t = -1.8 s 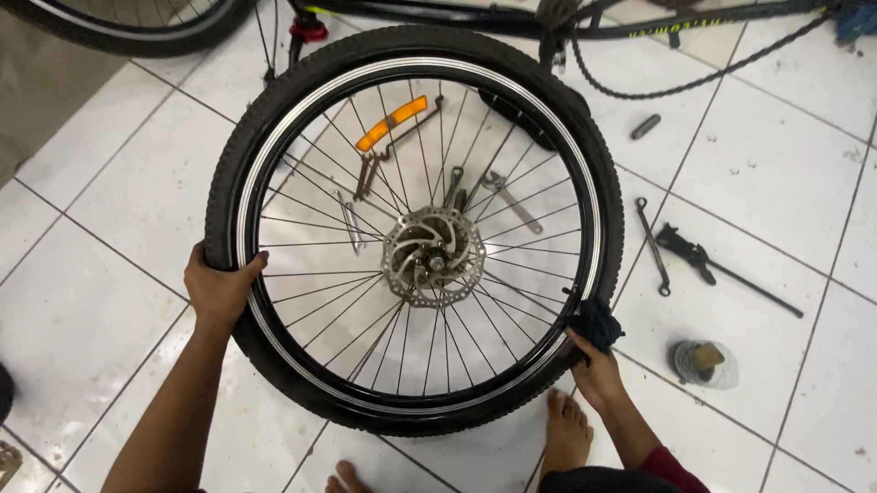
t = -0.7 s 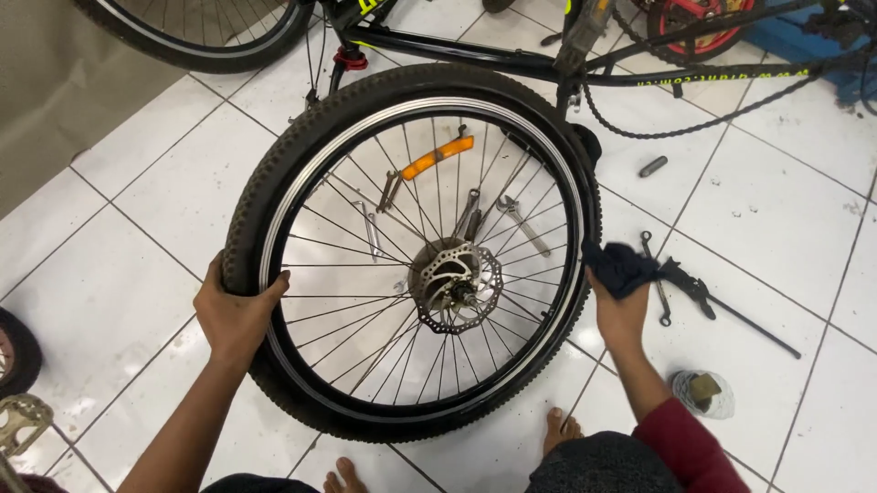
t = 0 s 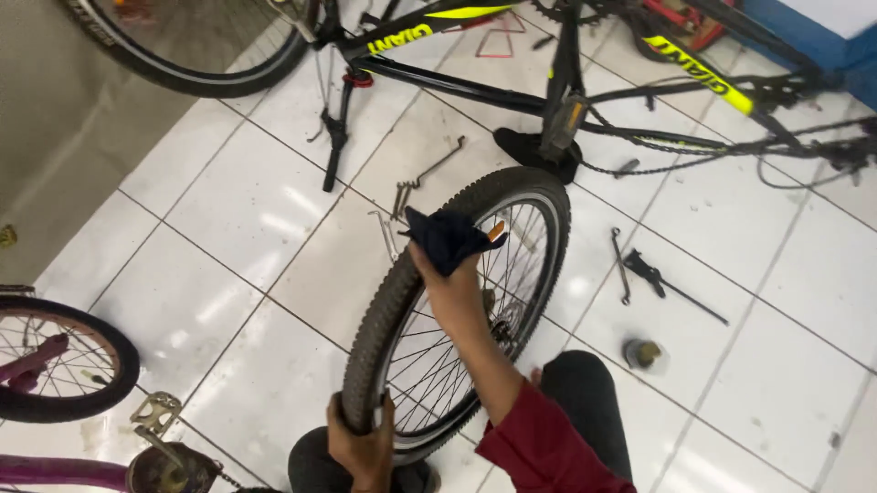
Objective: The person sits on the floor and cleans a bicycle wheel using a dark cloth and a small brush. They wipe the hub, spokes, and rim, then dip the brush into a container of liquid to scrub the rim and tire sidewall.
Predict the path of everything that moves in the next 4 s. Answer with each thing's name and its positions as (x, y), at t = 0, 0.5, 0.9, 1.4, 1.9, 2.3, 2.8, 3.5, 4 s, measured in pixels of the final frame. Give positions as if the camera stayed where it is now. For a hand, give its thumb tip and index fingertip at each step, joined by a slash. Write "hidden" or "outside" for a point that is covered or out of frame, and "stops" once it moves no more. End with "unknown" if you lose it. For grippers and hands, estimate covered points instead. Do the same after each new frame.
bicycle wheel with black tire and orange reflector: (459, 315) (518, 317) (569, 342) (540, 346) (546, 279) (506, 269) (501, 263) (502, 281) (501, 281)
dark navy cloth: (447, 238) (513, 299) (570, 376) (607, 353) (661, 210) (659, 277) (627, 315) (623, 316) (619, 314)
left hand: (386, 396)/(341, 392) outside/(502, 471) outside/(557, 479) (430, 321)/(441, 287) (471, 247)/(457, 212) (440, 220)/(419, 186) (431, 213)/(419, 182) (447, 232)/(433, 209) (451, 234)/(435, 209)
right hand: (413, 245)/(448, 228) (478, 328)/(520, 296) (557, 439)/(576, 355) (646, 415)/(597, 363) (649, 239)/(654, 220) (642, 287)/(649, 280) (598, 319)/(621, 316) stops

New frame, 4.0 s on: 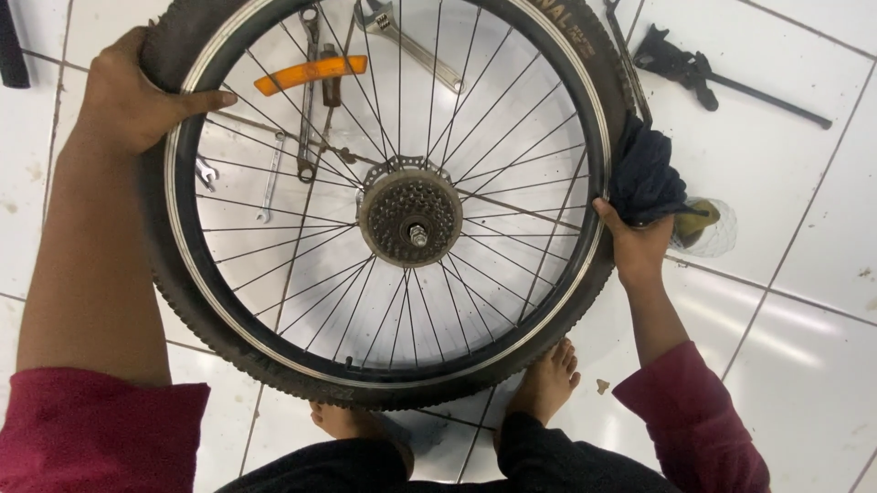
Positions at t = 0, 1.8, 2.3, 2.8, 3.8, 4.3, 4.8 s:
bicycle wheel with black tire and orange reflector: (388, 181) hidden hidden (348, 162) stops
dark navy cloth: (645, 175) (660, 294) stops
small dirty yellow sponge brush: (695, 219) (673, 213) (705, 234) (701, 230) (690, 228) (723, 230) (710, 234)
right hand: (600, 201)/(640, 182) (707, 243)/(687, 228) (711, 248)/(726, 227) (715, 233)/(712, 229) (707, 233)/(706, 242) (716, 228)/(726, 227) (722, 234)/(714, 226)

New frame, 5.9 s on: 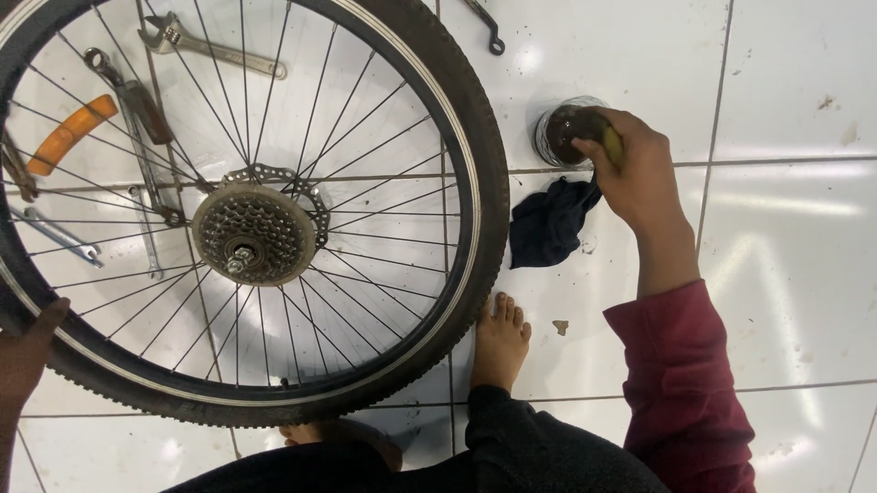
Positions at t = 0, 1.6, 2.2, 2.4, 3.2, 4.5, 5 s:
bicycle wheel with black tire and orange reflector: (240, 189) hidden (225, 199) (222, 198) (230, 194) stops
small dirty yellow sponge brush: (598, 137) (474, 173) (463, 158) (462, 197) (471, 245) (474, 259) (469, 167)
right hand: (581, 141)/(584, 120) (462, 168)/(462, 152) (456, 148)/(448, 144) (466, 188)/(454, 187) (468, 231)/(460, 230) (471, 256)/(464, 255) (458, 176)/(455, 162)

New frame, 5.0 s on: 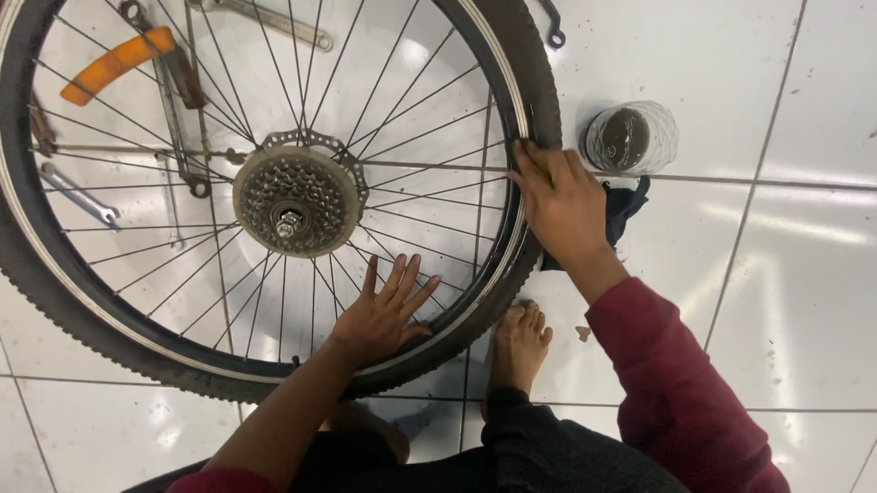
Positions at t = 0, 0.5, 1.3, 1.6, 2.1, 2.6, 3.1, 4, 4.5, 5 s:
bicycle wheel with black tire and orange reflector: (271, 167) (271, 164) (269, 163) (275, 161) (269, 164) (274, 164) (277, 167) (286, 177) stops
small dirty yellow sponge brush: (528, 162) (527, 160) (502, 94) (523, 201) (516, 159) (497, 296) (503, 304) (486, 289) (438, 344) (485, 297)
right hand: (513, 170)/(514, 154) (516, 175)/(518, 162) (508, 97)/(500, 95) (525, 202)/(519, 202) (504, 154)/(506, 147) (482, 288)/(485, 283) (483, 307)/(483, 303) (478, 302)/(476, 298) (446, 345)/(440, 342) (471, 315)/(466, 310)

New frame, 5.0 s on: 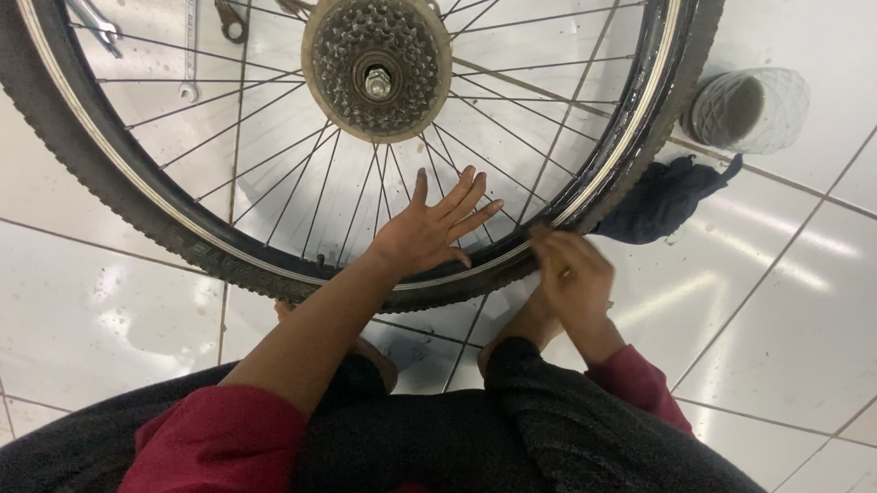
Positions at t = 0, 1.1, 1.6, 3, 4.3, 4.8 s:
bicycle wheel with black tire and orange reflector: (356, 41) (373, 59) (319, 79) (276, 73) (194, 15) (212, 28)
small dirty yellow sponge brush: (545, 241) (477, 264) (448, 270) (276, 276) outside (177, 238)
left hand: (470, 264)/(501, 203) (172, 241)/(61, 212) (174, 247)/(129, 203) (173, 244)/(132, 207) (8, 97)/(24, 44) (7, 120)/(53, 79)
right hand: (523, 257)/(519, 251) (482, 284)/(469, 280) (468, 285)/(435, 287) (286, 289)/(270, 286) outside (196, 251)/(165, 246)

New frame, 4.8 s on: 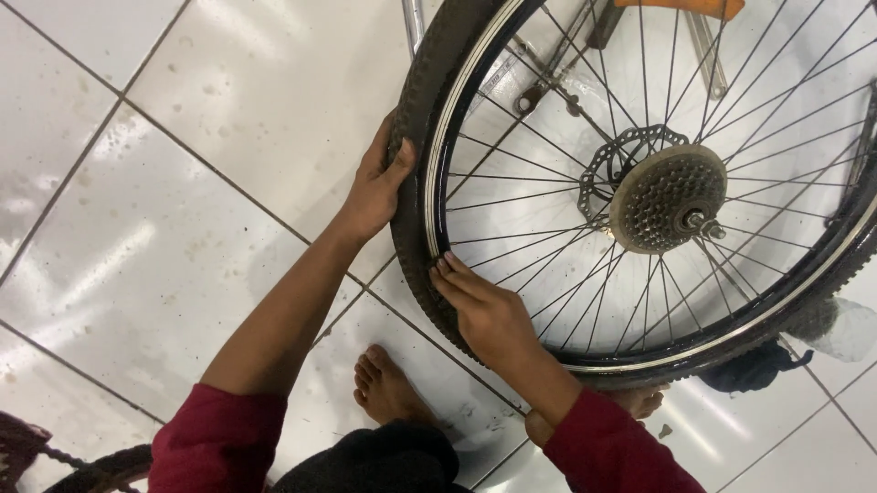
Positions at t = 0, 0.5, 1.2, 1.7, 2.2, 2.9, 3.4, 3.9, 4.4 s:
bicycle wheel with black tire and orange reflector: (647, 153) (661, 157) (657, 167) (650, 171) (651, 169) (649, 167) (655, 161) stops
small dirty yellow sponge brush: (441, 266) (482, 135) (462, 222) (470, 281) (458, 318) (442, 243) (436, 200) (485, 30) (543, 84)
left hand: (410, 128)/(407, 94) (439, 129)/(420, 86) (424, 130)/(405, 98) (410, 141)/(401, 106) (412, 139)/(401, 107) (416, 146)/(406, 109) (407, 145)/(406, 106) (408, 171)/(405, 128) (421, 171)/(389, 143)
right hand: (450, 283)/(430, 270) (484, 170)/(469, 155) (473, 244)/(463, 220) (480, 299)/(467, 281) (466, 318)/(453, 305) (449, 258)/(447, 231) (449, 199)/(445, 194) (490, 27)/(505, 23) (547, 85)/(558, 56)

